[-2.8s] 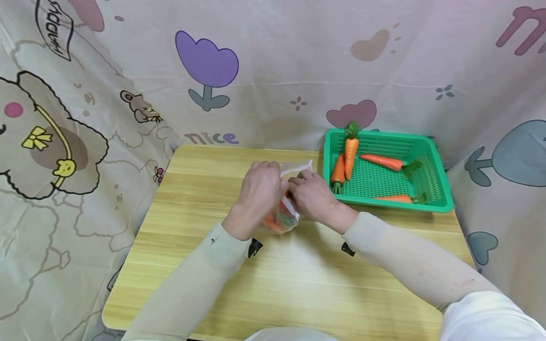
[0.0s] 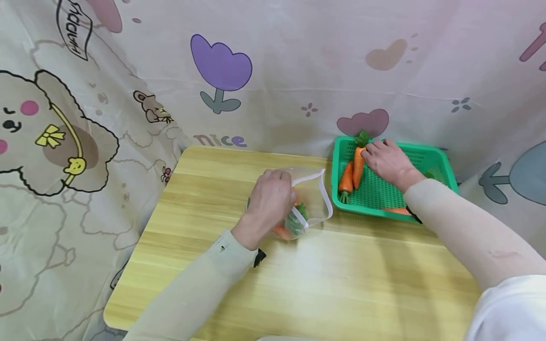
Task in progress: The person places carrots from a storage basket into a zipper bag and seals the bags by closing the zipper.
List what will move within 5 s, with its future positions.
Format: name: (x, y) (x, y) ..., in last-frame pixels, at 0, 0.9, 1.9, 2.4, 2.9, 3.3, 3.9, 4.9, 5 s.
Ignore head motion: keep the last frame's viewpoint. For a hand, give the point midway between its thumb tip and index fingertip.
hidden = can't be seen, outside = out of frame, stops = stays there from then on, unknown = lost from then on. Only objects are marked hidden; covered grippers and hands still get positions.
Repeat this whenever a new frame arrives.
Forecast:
clear zipper bag: (297, 204) (296, 203) (296, 207) (296, 205) (296, 205) (295, 206) (293, 210) (282, 198) (282, 200)
carrot with green leaves: (358, 165) (357, 169) (372, 177) (367, 180) (337, 201) (314, 194) (298, 190) (284, 197) (288, 199)
left hand: (281, 189) (282, 189) (281, 192) (280, 189) (282, 189) (282, 187) (286, 189) (258, 184) (262, 186)
right hand: (369, 159) (359, 156) (380, 176) (382, 180) (357, 204) (323, 196) (300, 193) (304, 198) (297, 194)

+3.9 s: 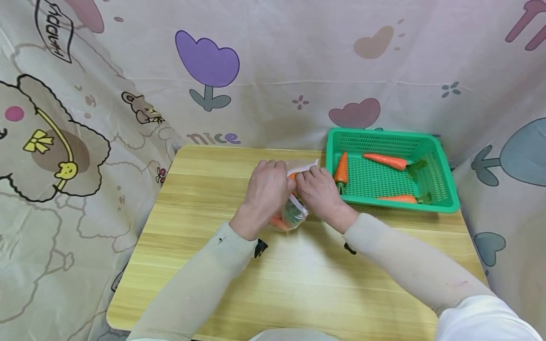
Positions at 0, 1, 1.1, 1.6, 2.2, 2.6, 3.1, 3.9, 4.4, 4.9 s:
clear zipper bag: (289, 200) (277, 189) (277, 190) (288, 191) (288, 194) (289, 196) (291, 198) (293, 194) stops
carrot with green leaves: (293, 178) (278, 185) (283, 186) (291, 188) (291, 189) (289, 190) (290, 192) (291, 189) stops
left hand: (280, 179) (252, 175) (256, 177) (267, 173) (266, 177) (266, 178) (271, 181) stops
right hand: (295, 183) (299, 187) (292, 183) (311, 190) (319, 194) (323, 190) (363, 161) (397, 153) (399, 161) (397, 160)

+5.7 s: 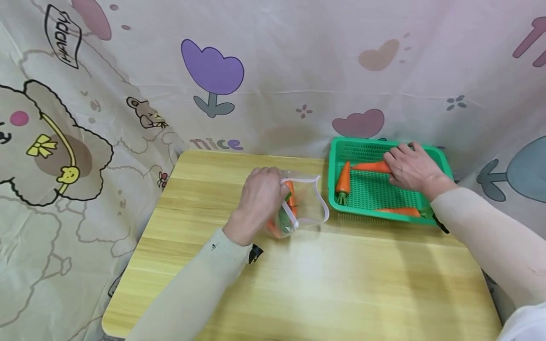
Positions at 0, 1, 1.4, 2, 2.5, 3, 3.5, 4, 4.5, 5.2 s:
clear zipper bag: (293, 205) (290, 203) (288, 205) (288, 210) (287, 203) (276, 199) (278, 209) (294, 213) stops
carrot with green leaves: (376, 168) (343, 187) (302, 201) (289, 205) hidden hidden hidden hidden hidden hidden
left hand: (276, 188) (272, 183) (277, 184) (281, 185) (270, 181) (244, 178) (255, 193) (281, 205) (279, 204) (270, 198)
right hand: (390, 170) (368, 190) (318, 200) (287, 203) (315, 201) (303, 204) (287, 197) (307, 210) (314, 218) (343, 194)

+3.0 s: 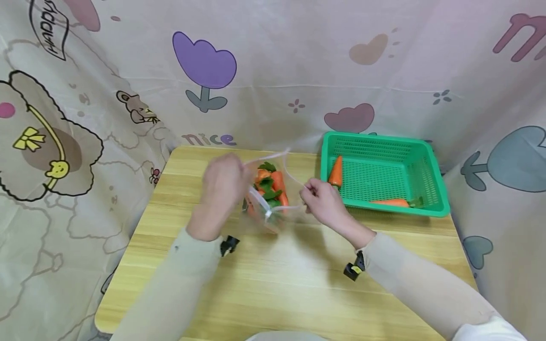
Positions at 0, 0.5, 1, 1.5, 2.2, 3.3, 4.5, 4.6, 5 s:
clear zipper bag: (270, 191) (272, 201) (288, 205) (284, 206) (287, 204) (288, 201) stops
short carrot with green stalks: (336, 173) (336, 173) (336, 173) (336, 173) (336, 173) (336, 173) (354, 172) (359, 171) (363, 168)
left hand: (238, 171) (250, 185) (276, 197) (273, 197) (265, 190) stops
right hand: (297, 195) (282, 188) (301, 202) (308, 210) (336, 185) (339, 164) (359, 172) (366, 171) (371, 172)

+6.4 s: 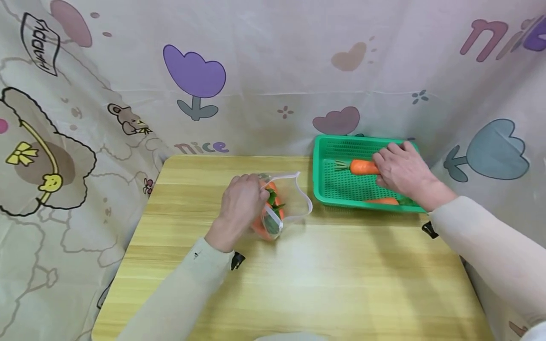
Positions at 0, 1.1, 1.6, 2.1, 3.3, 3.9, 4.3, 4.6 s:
clear zipper bag: (277, 205) (276, 206) (275, 208) (267, 210) (276, 206) stops
short carrot with green stalks: (366, 168) (301, 192) (288, 191) hidden (284, 189) (278, 192) stops
left hand: (253, 195) (258, 192) (266, 193) (278, 197) (256, 184) (252, 188) (256, 191) (259, 191)
right hand: (378, 170) (314, 194) (297, 195) (290, 201) (296, 192) (326, 182) (366, 175) (383, 180)

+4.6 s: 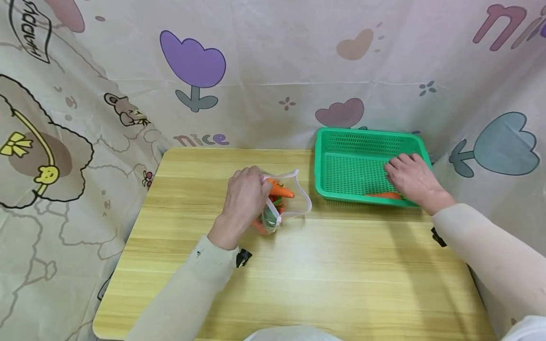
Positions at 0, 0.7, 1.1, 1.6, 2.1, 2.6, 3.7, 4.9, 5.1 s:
clear zipper bag: (278, 202) (278, 201) (278, 200) (278, 200) (278, 200) (277, 200) (276, 205) (274, 195) (285, 213)
carrot with green leaves: (386, 196) (386, 196) (381, 194) (373, 178) (374, 172) (371, 167) (282, 188) hidden hidden
left hand: (260, 185) (261, 185) (261, 186) (261, 186) (262, 185) (260, 186) (264, 187) (243, 187) (252, 195)
right hand: (387, 175) (389, 186) (388, 190) (388, 184) (390, 179) (391, 174) (283, 192) (290, 183) (283, 186)

